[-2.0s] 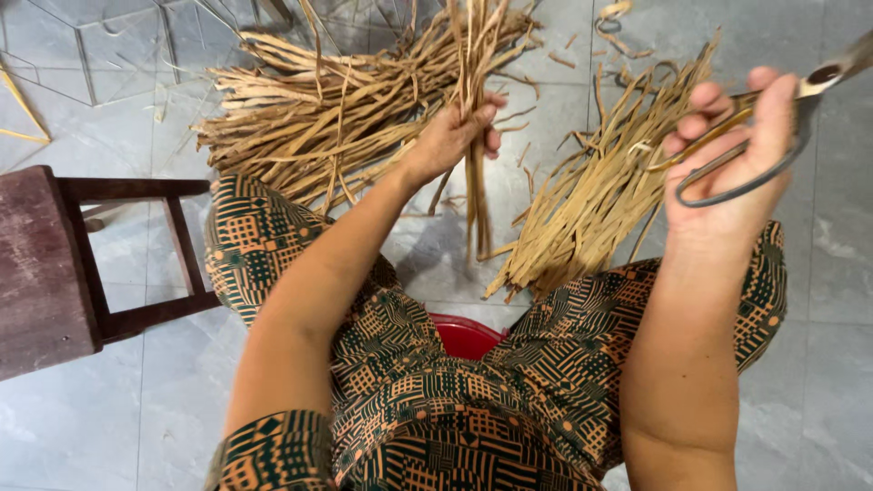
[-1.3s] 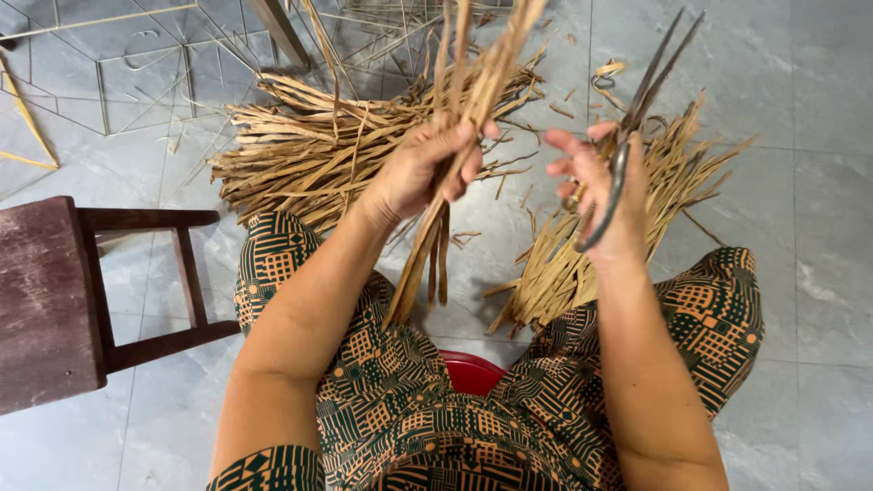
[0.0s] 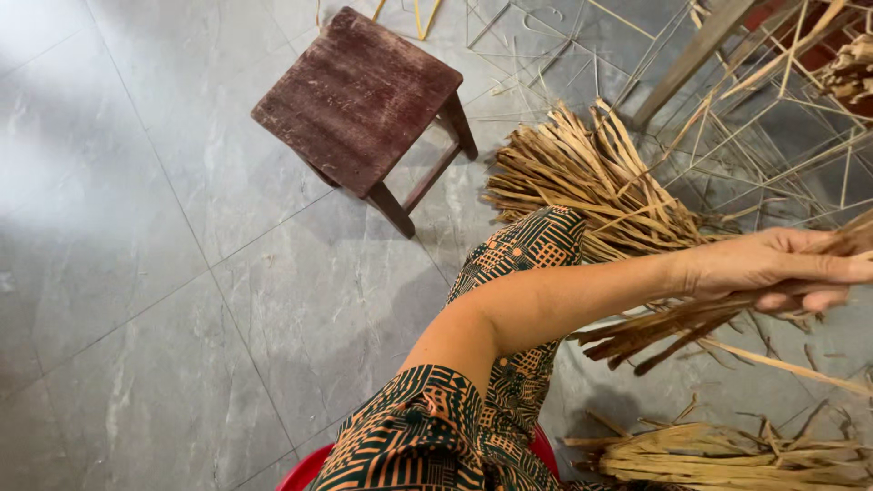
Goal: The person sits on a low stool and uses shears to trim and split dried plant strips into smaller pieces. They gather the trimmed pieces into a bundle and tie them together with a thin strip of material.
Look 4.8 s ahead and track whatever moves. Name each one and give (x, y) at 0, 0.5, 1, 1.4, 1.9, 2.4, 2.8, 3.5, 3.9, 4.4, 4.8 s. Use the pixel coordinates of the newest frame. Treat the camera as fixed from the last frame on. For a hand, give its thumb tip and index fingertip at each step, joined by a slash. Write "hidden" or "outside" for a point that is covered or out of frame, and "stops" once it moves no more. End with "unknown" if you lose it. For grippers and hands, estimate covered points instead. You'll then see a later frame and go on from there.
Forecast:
bunch of dried plant strips: (771, 284) (775, 292) (749, 259) (740, 270) (739, 283) (733, 281) (742, 306) (754, 311) (735, 338) (742, 314) (744, 309)
left hand: (849, 270)/(850, 289) (856, 288)/outside (786, 278)/(769, 282) (769, 292)/(741, 296) (750, 310)/(717, 307) (740, 303)/(753, 303) (725, 326)/(739, 328) (752, 326)/(733, 331) (734, 353)/(737, 346) (745, 329)/(729, 321) (750, 320)/(729, 315)
right hand: (847, 303)/(842, 293) (872, 343)/outside outside (872, 436)/outside outside outside (837, 425)/outside outside outside outside (812, 433)/outside

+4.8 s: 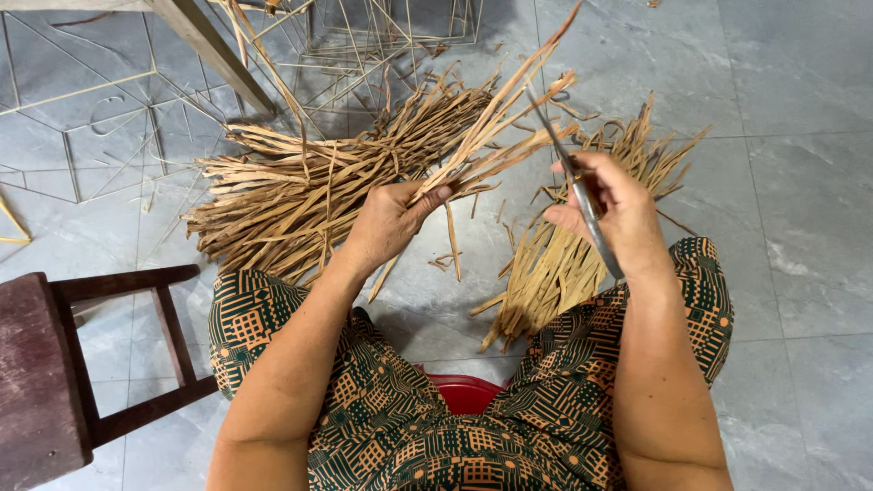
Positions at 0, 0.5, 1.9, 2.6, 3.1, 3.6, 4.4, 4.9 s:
large metal shears: (573, 175) (560, 170) (578, 165) (571, 161) (697, 152) (782, 203) (741, 269) (691, 183)
bunch of dried plant strips: (439, 184) (453, 193) (450, 198) (448, 190) (422, 174) (517, 183) hidden hidden
left hand: (445, 192)/(442, 192) (458, 204)/(453, 199) (457, 210)/(449, 214) (453, 205)/(440, 216) (434, 177)/(434, 181) (542, 157)/(548, 154) (406, 233)/(385, 215) (393, 242)/(383, 221)
right hand: (545, 219)/(560, 168) (531, 217)/(556, 162) (542, 201)/(565, 156) (538, 202)/(561, 151) (659, 151)/(683, 135) (758, 158)/(770, 170) (746, 218)/(733, 238) (657, 181)/(674, 164)

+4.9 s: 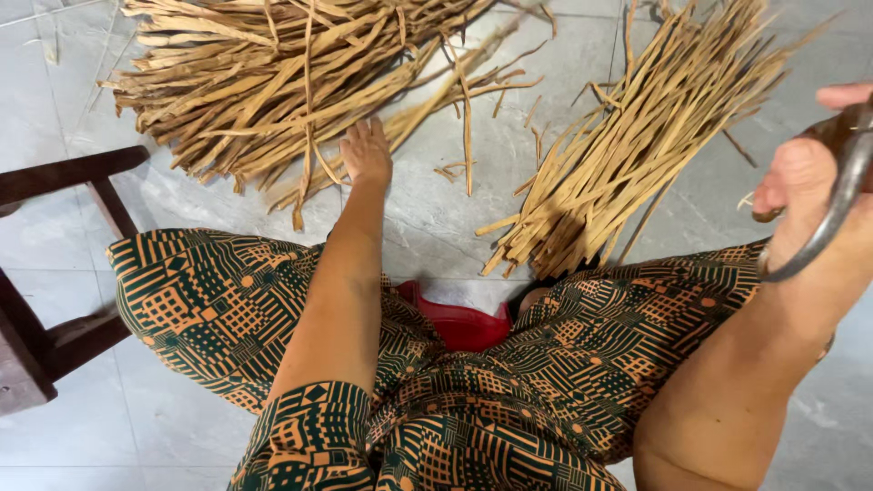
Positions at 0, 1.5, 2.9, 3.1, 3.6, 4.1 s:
large metal shears: (846, 164) hidden (434, 240) (425, 258) (454, 232) (649, 163)
bunch of dried plant strips: (396, 130) (393, 99) (274, 116) (262, 120) (215, 150) (261, 144)
left hand: (385, 148)/(373, 119) (413, 140)/(397, 126) (272, 124)/(319, 104) (247, 149)/(295, 119) (221, 158)/(253, 104) (291, 162)/(317, 117)
right hand: (790, 151)/(824, 122) (566, 73)/(590, 37) (398, 269)/(413, 246) (388, 279)/(396, 248) (427, 257)/(449, 230) (587, 207)/(606, 153)

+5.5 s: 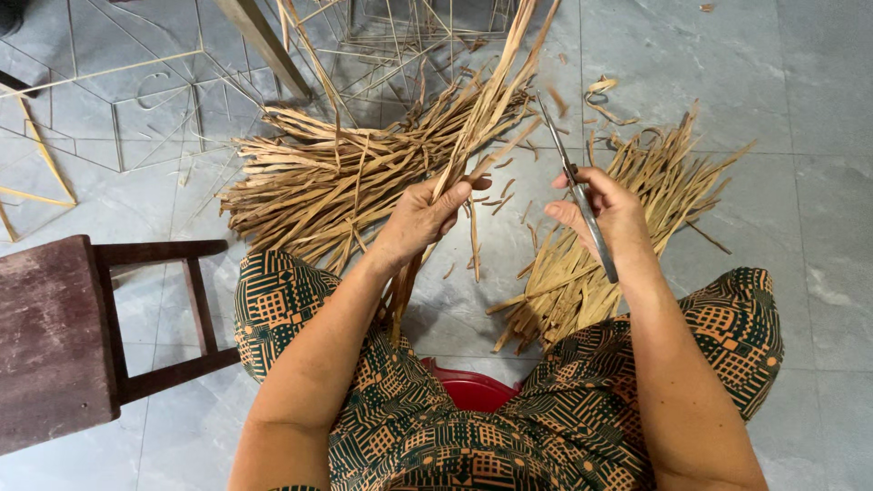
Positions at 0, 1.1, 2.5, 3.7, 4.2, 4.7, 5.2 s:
large metal shears: (573, 177) (649, 159) (693, 149) (566, 196) (553, 192) (600, 178) (673, 159)
bunch of dried plant strips: (453, 175) (471, 189) (466, 194) (467, 196) (479, 197) (483, 192) (504, 202)
left hand: (466, 188)/(486, 186) (472, 206)/(467, 228) (471, 213)/(461, 231) (476, 208)/(483, 207) (485, 212)/(487, 207) (483, 210)/(488, 196) (496, 222)/(498, 208)
right hand: (547, 211)/(558, 186) (606, 185)/(631, 150) (643, 171)/(668, 144) (536, 229)/(553, 190) (527, 228)/(550, 193) (561, 206)/(583, 169) (618, 183)/(650, 150)

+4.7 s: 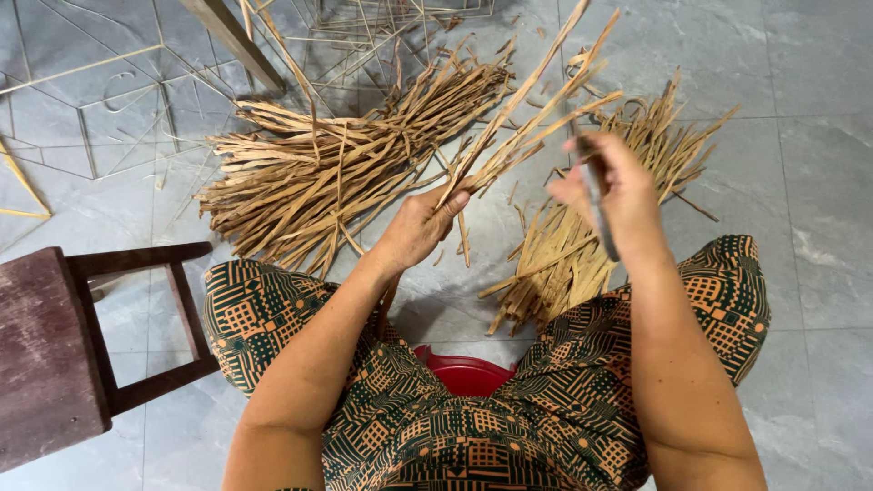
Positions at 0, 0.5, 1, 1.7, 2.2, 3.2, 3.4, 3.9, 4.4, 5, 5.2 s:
large metal shears: (584, 157) (655, 132) (658, 132) (782, 169) (810, 208) (724, 223) (714, 195) (706, 155) (717, 121) (691, 123) (691, 122)
bunch of dried plant strips: (467, 180) (490, 188) (461, 166) (446, 178) (563, 192) hidden hidden hidden hidden hidden hidden
bunch of dried plant strips: hidden hidden hidden hidden hidden hidden (382, 206) (396, 188) (400, 153) (398, 166) (402, 169)
left hand: (468, 199)/(473, 183) (483, 210)/(484, 195) (468, 183)/(466, 169) (443, 185)/(452, 190) (567, 206)/(555, 199) (391, 209)/(381, 188) (388, 204)/(379, 193) (397, 197)/(392, 191) (412, 171)/(412, 173) (418, 176)/(422, 168) (424, 187)/(429, 173)
right hand: (545, 189)/(566, 149) (602, 161)/(632, 124) (607, 152)/(634, 125) (763, 129)/(770, 137) (829, 168)/(792, 198) (729, 186)/(727, 190) (705, 166)/(709, 152) (675, 139)/(688, 129) (679, 124)/(696, 119) (649, 125)/(665, 121) (648, 124)/(665, 121)

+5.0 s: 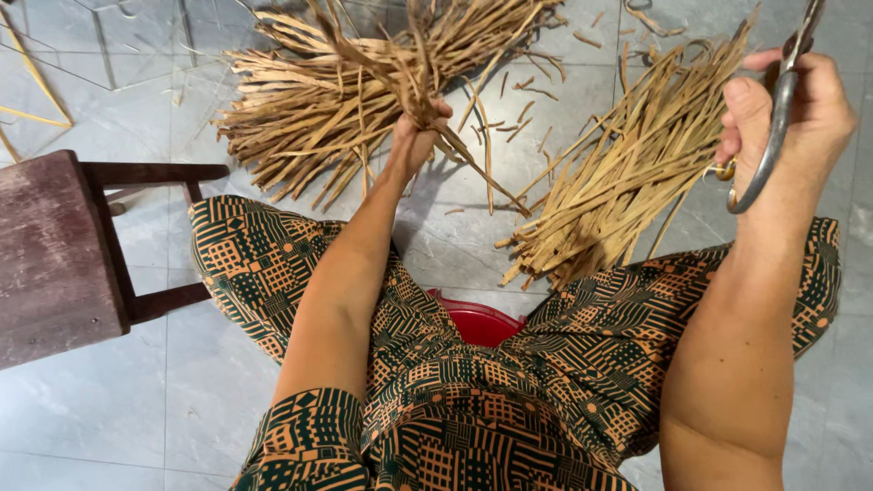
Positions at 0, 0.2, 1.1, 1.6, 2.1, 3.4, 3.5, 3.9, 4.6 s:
large metal shears: (787, 79) (789, 77) (540, 180) (588, 126) (675, 99) (697, 104) (692, 104) (701, 112) (629, 121)
bunch of dried plant strips: (423, 109) (428, 114) (522, 150) (483, 118) (473, 80) (467, 101) (466, 98) (457, 98) (487, 117)
left hand: (444, 123)/(449, 113) (450, 135)/(456, 120) (518, 185)/(531, 172) (505, 137)/(503, 126) (486, 83)/(505, 82) (465, 122)/(459, 154) (464, 120)/(461, 151) (457, 110)/(478, 135) (482, 142)/(490, 135)
right hand: (733, 78)/(753, 75) (732, 76)/(753, 74) (518, 183)/(529, 158) (559, 146)/(567, 124) (631, 118)/(646, 90) (641, 137)/(669, 101) (638, 139)/(667, 102) (640, 149)/(662, 110) (586, 157)/(604, 125)

